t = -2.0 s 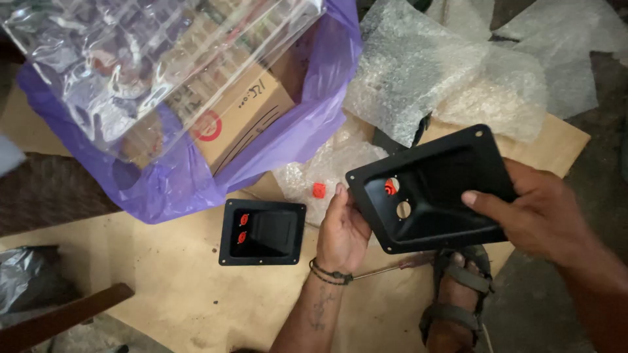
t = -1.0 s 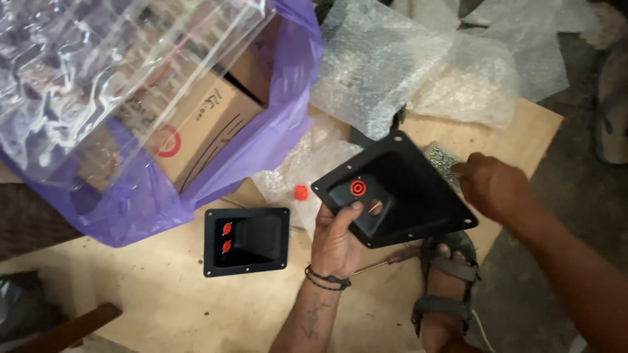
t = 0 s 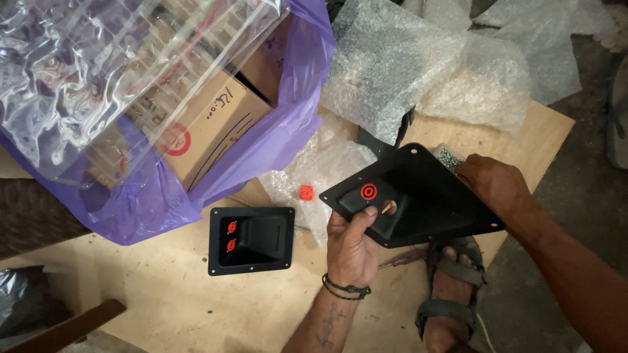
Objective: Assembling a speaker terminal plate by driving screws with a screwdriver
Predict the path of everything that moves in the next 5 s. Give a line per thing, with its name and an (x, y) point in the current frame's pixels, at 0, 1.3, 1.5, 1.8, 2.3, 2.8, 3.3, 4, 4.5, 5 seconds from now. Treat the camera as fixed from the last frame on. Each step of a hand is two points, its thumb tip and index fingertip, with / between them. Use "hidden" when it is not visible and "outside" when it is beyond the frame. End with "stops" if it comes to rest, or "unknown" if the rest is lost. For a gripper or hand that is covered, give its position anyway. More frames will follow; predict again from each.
black speaker terminal plate: (410, 197) (407, 183) (414, 169) (424, 165) (423, 162) (426, 164) (429, 160) (433, 163) (433, 161) (432, 154)
left hand: (375, 208)/(366, 191) (380, 202)/(358, 178) (389, 202)/(371, 179) (395, 202)/(364, 184) (395, 203)/(368, 189) (397, 208)/(368, 189) (393, 206)/(366, 186) stops
right hand: (457, 180)/(462, 182) (415, 226)/(412, 222) (386, 191)/(377, 189) (380, 177)/(385, 183) (376, 181)/(384, 184) (382, 178)/(386, 188) (388, 178)/(389, 191) (388, 175)/(393, 188) (392, 184)/(395, 188) (399, 175)/(397, 178)

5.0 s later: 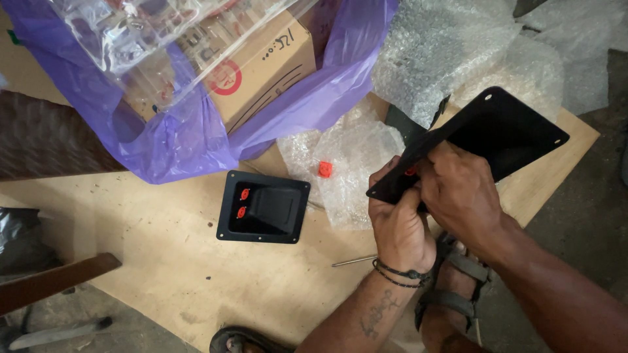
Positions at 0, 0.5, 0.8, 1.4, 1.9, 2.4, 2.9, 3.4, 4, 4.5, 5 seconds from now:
left hand: (421, 185)/(399, 163) (423, 185)/(397, 164) (423, 188)/(401, 166) (423, 188)/(400, 166) (424, 187)/(401, 164) (425, 186)/(401, 163) (427, 191)/(403, 164) stops
right hand: (431, 159)/(427, 163) (420, 163)/(423, 162) (419, 161)/(422, 166) (419, 163)/(421, 170) (423, 163)/(418, 164) (423, 161)/(419, 163) (424, 164)/(420, 158) (419, 172)/(429, 172) (426, 161)/(438, 180) (427, 163)/(438, 179) (433, 166)/(441, 176)

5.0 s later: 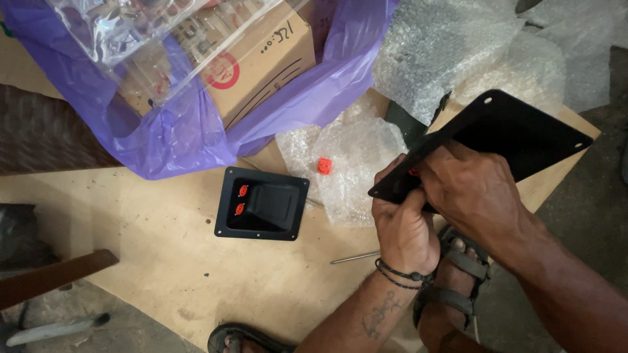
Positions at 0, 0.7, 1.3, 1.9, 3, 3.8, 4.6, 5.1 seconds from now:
black speaker terminal plate: (479, 141) (487, 152) (493, 152) (497, 148) (492, 147) (492, 147) (497, 151) (493, 147)
right hand: (433, 164)/(441, 174) (450, 169)/(449, 182) (437, 171)/(452, 183) (441, 174)/(446, 184) (436, 168)/(443, 178) (439, 167)/(442, 181) (439, 169)/(459, 195) (439, 169)/(447, 180)

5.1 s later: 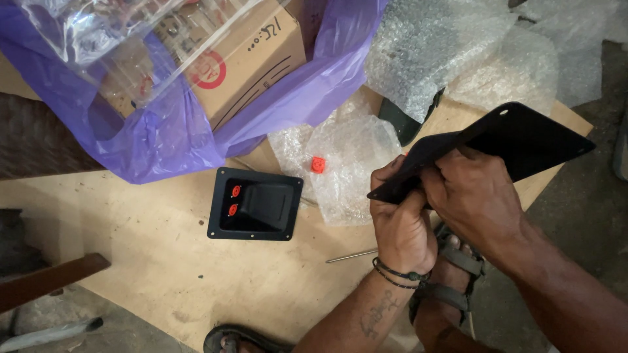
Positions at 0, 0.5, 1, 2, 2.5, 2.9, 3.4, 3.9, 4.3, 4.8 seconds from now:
black speaker terminal plate: (486, 145) (484, 146) (485, 144) (480, 145) (483, 147) (481, 146) (458, 141) (405, 133) (404, 124) (421, 127)
red round speaker connector: hidden hidden hidden hidden hidden hidden (399, 162) (358, 148) (349, 141) (366, 144)
left hand: (430, 193)/(402, 164) (427, 192)/(400, 163) (427, 189)/(400, 164) (428, 194)/(399, 162) (427, 194)/(402, 163) (426, 192)/(399, 163) (417, 178)/(393, 159) (373, 161)/(354, 142) (367, 158)/(344, 130) (384, 171)/(362, 136)
right hand: (432, 167)/(441, 179) (431, 167)/(444, 183) (434, 162)/(443, 178) (426, 168)/(431, 180) (430, 164)/(442, 186) (426, 164)/(434, 178) (408, 176)/(418, 174) (413, 240)/(408, 236) (445, 172)/(446, 163) (471, 165)/(465, 159)

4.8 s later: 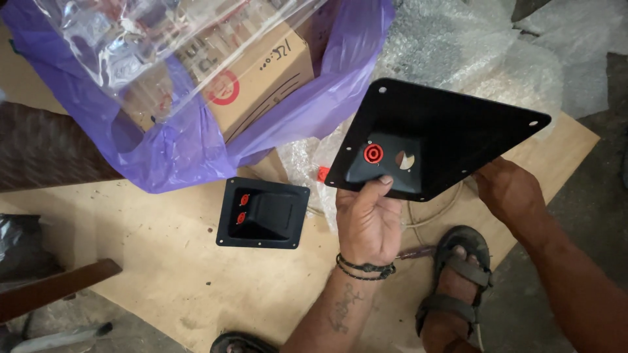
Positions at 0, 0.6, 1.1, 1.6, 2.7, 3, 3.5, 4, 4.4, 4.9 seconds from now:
black speaker terminal plate: (427, 137) (439, 137) (444, 134) (458, 134) (478, 136) (480, 133) stops
red round speaker connector: (373, 153) (380, 152) (382, 150) (393, 155) (395, 150) (397, 148) (401, 151) (403, 151) (399, 152) hidden
left hand: (391, 179)/(370, 146) (400, 179)/(378, 146) (400, 177)/(376, 149) (409, 182)/(388, 150) (420, 193)/(392, 157) stops
right hand: (478, 173)/(472, 168) (491, 176)/(490, 171) (525, 201)/(536, 204) (420, 191)/(417, 191) (420, 182)/(427, 163) (421, 174)/(437, 158) (419, 177)/(435, 160) (421, 180)/(447, 165) (421, 184)/(429, 165) (420, 177)/(442, 160)

